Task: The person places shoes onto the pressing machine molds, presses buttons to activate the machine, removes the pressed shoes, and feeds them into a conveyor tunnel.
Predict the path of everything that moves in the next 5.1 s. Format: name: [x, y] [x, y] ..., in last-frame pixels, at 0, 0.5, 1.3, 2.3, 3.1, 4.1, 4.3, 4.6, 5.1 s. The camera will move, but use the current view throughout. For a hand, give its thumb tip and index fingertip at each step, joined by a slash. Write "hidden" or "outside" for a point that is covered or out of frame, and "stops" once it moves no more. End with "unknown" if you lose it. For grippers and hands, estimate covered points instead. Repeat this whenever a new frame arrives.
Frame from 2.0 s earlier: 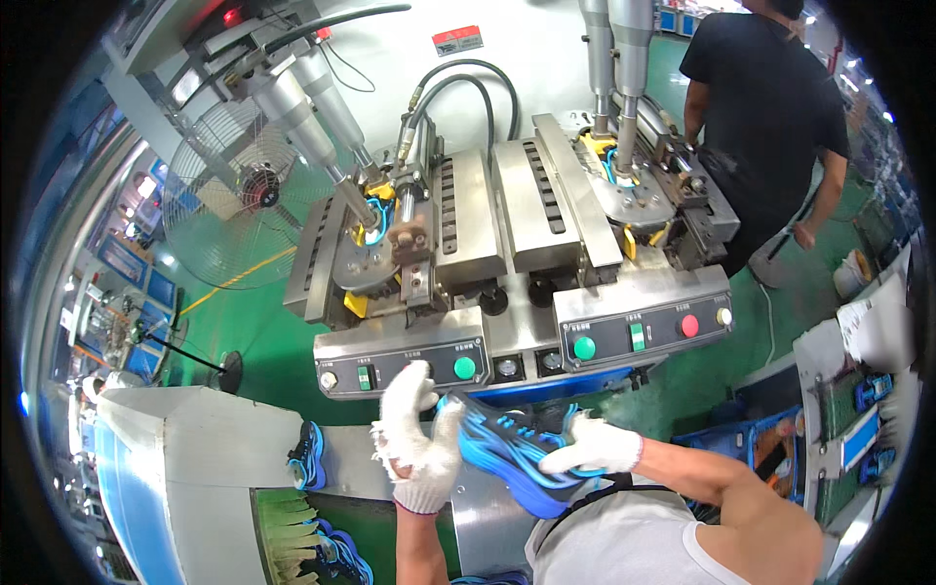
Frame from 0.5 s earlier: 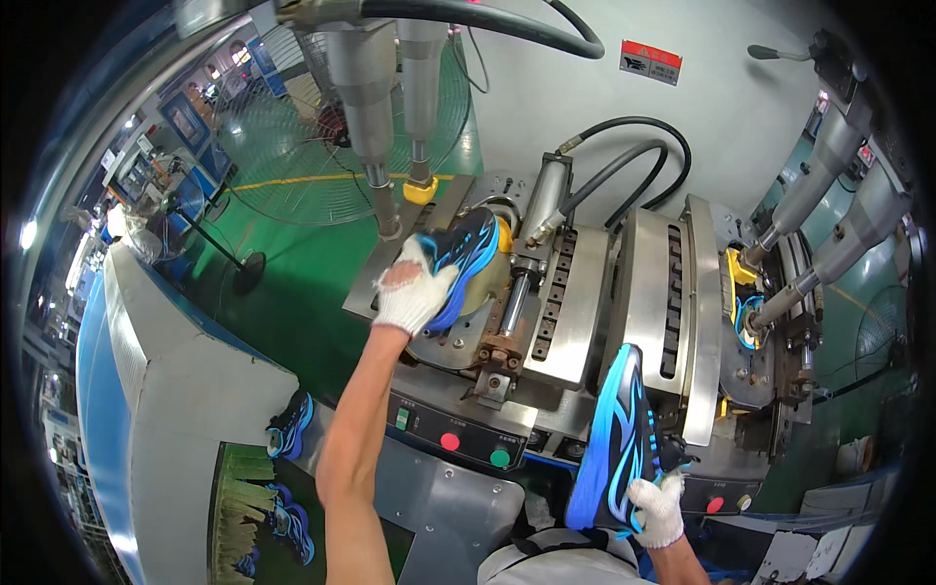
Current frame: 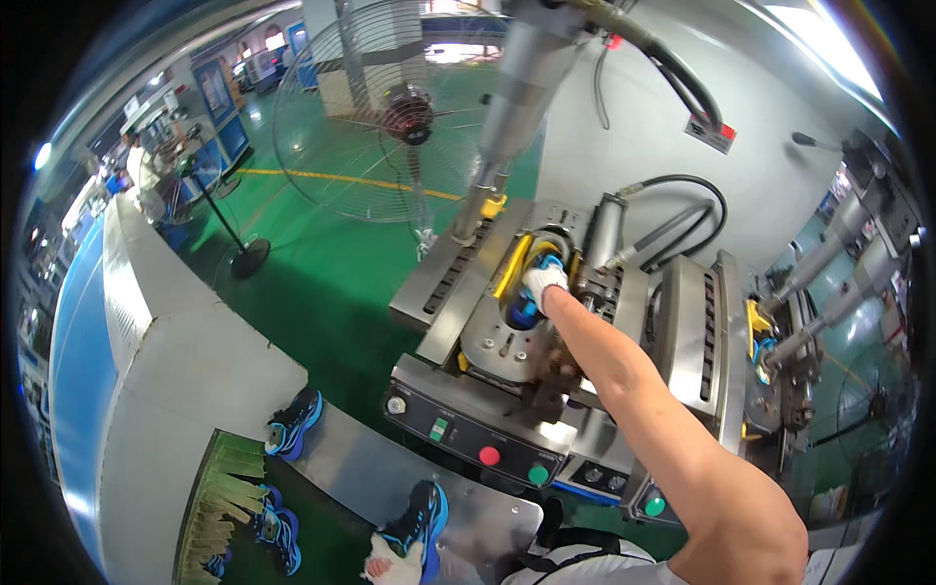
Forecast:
black and blue sneaker: [535, 292] [556, 274] [504, 260] stops
black and blue sneaker: [417, 528] [452, 521] [478, 514] [478, 514] [478, 514] [478, 514] [481, 507] [485, 496] [492, 477]
black and blue sneaker: [763, 355] hidden hidden hidden [780, 365] hidden hidden hidden [444, 517]
black and blue sneaker: [216, 565] [216, 565] [216, 565] outside [772, 514] [712, 351] [707, 350] [746, 356] [746, 356]
left hand: [420, 547]/[385, 540] [459, 565]/[433, 558] outside outside [736, 358]/[711, 335] [515, 560]/[471, 532] [476, 544]/[451, 530] [486, 533]/[450, 514] [457, 528]/[435, 513]
right hand: [522, 274]/[530, 270] [518, 274]/[522, 276] [564, 515]/[568, 471] outside [735, 545]/[734, 536] [704, 343]/[706, 342] [692, 341]/[699, 339] [624, 453]/[649, 420] [485, 529]/[500, 507]

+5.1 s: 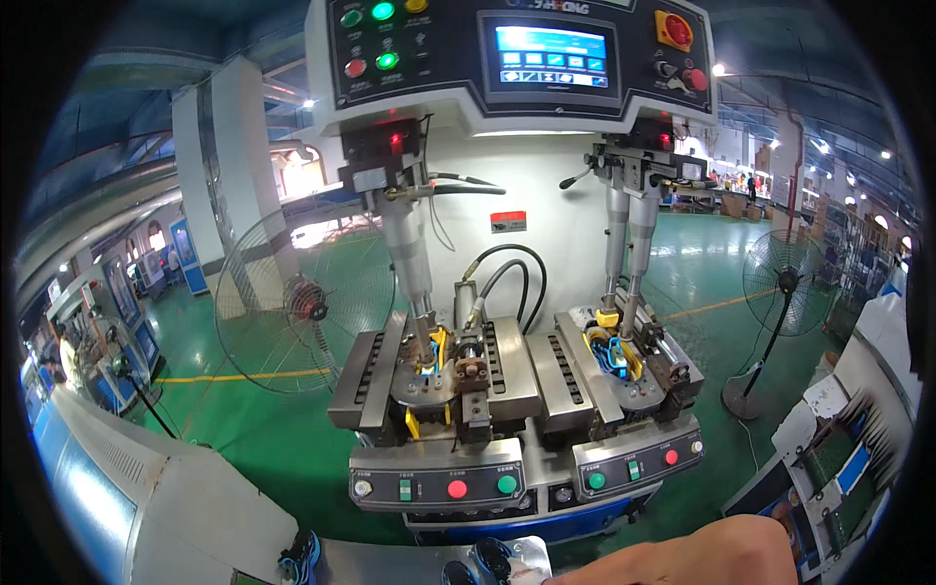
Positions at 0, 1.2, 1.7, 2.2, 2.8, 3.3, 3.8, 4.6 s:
black and blue sneaker: [496, 559] [819, 505] [859, 482] hidden hidden hidden hidden hidden
black and blue sneaker: [459, 575] [841, 416] [864, 395] hidden hidden hidden hidden hidden
black and blue sneaker: outside outside outside outside outside outside outside [578, 458]
left hand: outside [810, 452]/[786, 438] [846, 430]/[841, 411] outside outside outside outside [442, 418]/[428, 403]
right hand: [503, 579]/[504, 557] [838, 489]/[839, 504] [875, 446]/[883, 454] [693, 552]/[685, 536] outside/[614, 575] outside outside [612, 467]/[580, 452]

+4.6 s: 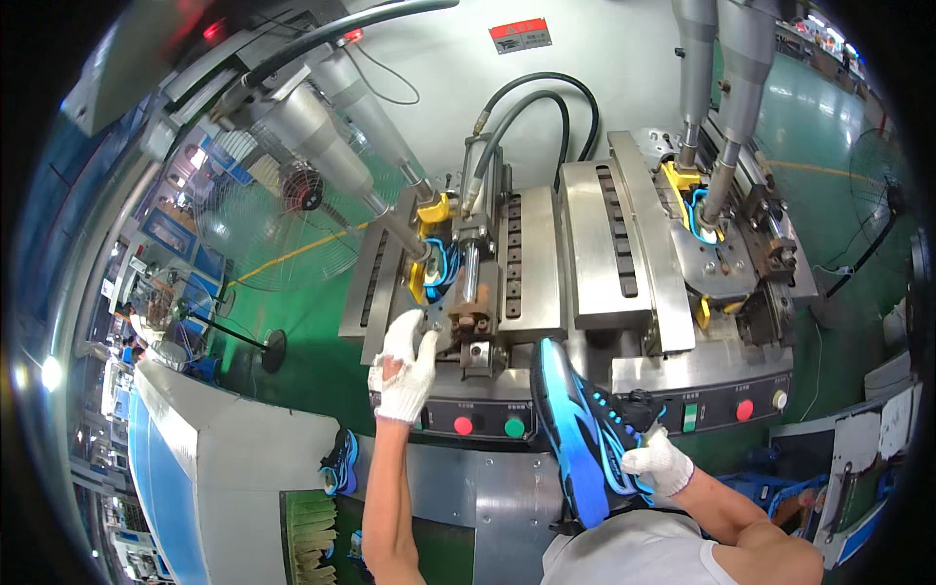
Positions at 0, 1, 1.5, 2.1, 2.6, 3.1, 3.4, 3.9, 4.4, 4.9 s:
black and blue sneaker: [437, 269] [402, 424] [487, 511] [498, 501] [503, 503] [505, 488] [559, 488] [840, 529] hidden hidden
black and blue sneaker: [341, 462] [341, 462] [341, 462] [341, 462] [351, 472] [407, 471] [532, 488] [819, 490] hidden hidden
black and blue sneaker: [588, 431] [455, 316] [479, 274] [460, 275] stops
left hand: [435, 336]/[420, 315] [410, 451]/[380, 437] [503, 525]/[483, 523] [512, 515]/[489, 512] [354, 498]/[331, 493] [413, 485]/[390, 480] [535, 504]/[512, 496] [807, 501]/[808, 468] unknown
right hand: [621, 466]/[599, 413] [467, 321]/[467, 314] [467, 265]/[474, 260] [492, 418]/[479, 373] [512, 522]/[534, 491] [509, 505]/[533, 500] [556, 506]/[582, 496] [813, 543]/[807, 544] unknown

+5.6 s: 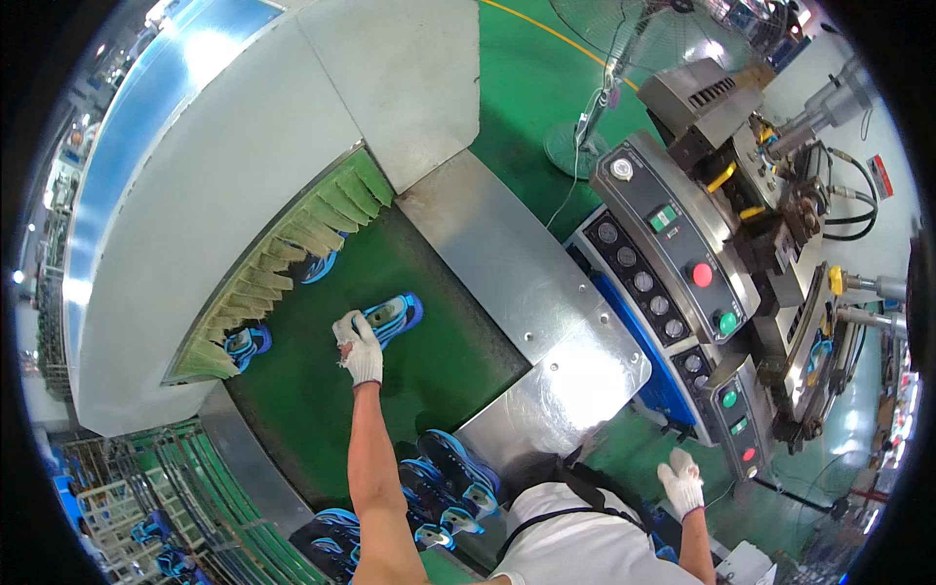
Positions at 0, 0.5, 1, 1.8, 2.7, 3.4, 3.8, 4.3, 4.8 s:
black and blue sneaker: [816, 358] [816, 358] [836, 328] [760, 360] [625, 353] stops
black and blue sneaker: [383, 320] [689, 319] [772, 469] [831, 328] [845, 336] stops
black and blue sneaker: [246, 344] [246, 344] [246, 344] [246, 344] [246, 344] [291, 385] [543, 420] [797, 393] [836, 351]
left hand: [365, 317]/[361, 314] [763, 376]/[777, 368] [839, 338]/[830, 308] [762, 370]/[759, 335] [492, 371]/[474, 359] [289, 377]/[291, 383] [563, 408]/[556, 404] [781, 254]/[795, 211] [783, 202]/[791, 178]
right hand: [663, 470]/[680, 453] [723, 387]/[735, 356] [795, 493]/[796, 479] [837, 325]/[833, 327] [747, 410]/[767, 384] [714, 470]/[731, 453] [566, 461]/[571, 419] [783, 422]/[764, 383] [826, 393]/[811, 356]

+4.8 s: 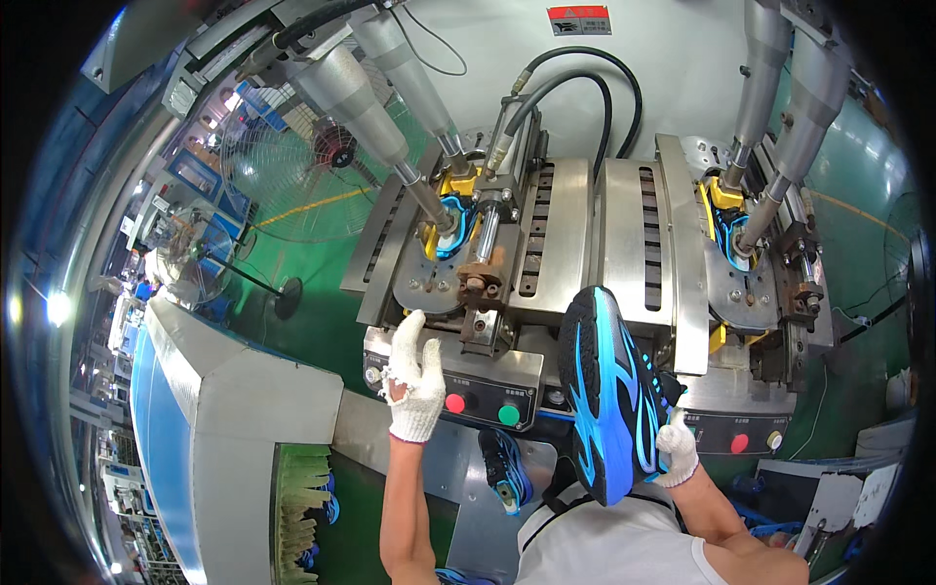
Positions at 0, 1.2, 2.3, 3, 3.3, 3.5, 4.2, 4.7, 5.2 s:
black and blue sneaker: [505, 468] [505, 468] [505, 468] [505, 468] [505, 468] [512, 470] [719, 528] hidden hidden
black and blue sneaker: [452, 227] [469, 237] [449, 492] [454, 486] [466, 481] [471, 477] [699, 488] hidden hidden
black and blue sneaker: [614, 395] [631, 380] [486, 264] [459, 261] stops
left hand: [432, 345]/[420, 319] [484, 238]/[453, 228] [470, 511]/[444, 513] [478, 502]/[454, 504] [497, 500]/[465, 496] [501, 499]/[466, 492] [674, 522]/[677, 491] [849, 531]/[868, 501] [728, 523]/[729, 508]
right hand: [659, 426]/[625, 393] [641, 434]/[647, 402] [479, 233]/[485, 234] [459, 355]/[462, 307] [537, 449]/[530, 413] [517, 488]/[535, 455] [713, 540]/[722, 537] unknown

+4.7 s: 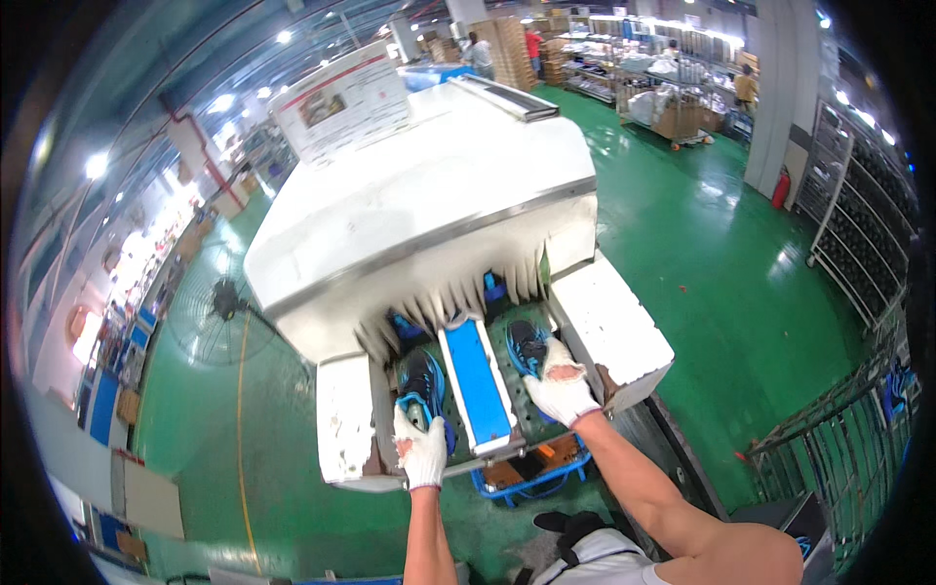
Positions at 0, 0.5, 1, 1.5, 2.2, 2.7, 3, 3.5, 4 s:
black and blue sneaker: [531, 354] [540, 324] [540, 324] [540, 324] [540, 324] [540, 324] [540, 324] [540, 324] hidden
black and blue sneaker: [421, 392] [442, 352] [442, 352] [442, 352] [442, 352] [442, 352] [442, 352] [442, 352] hidden
left hand: [434, 424]/[396, 411] outside unknown
right hand: [527, 386]/[546, 348] [462, 526]/[450, 504] outside outside unknown

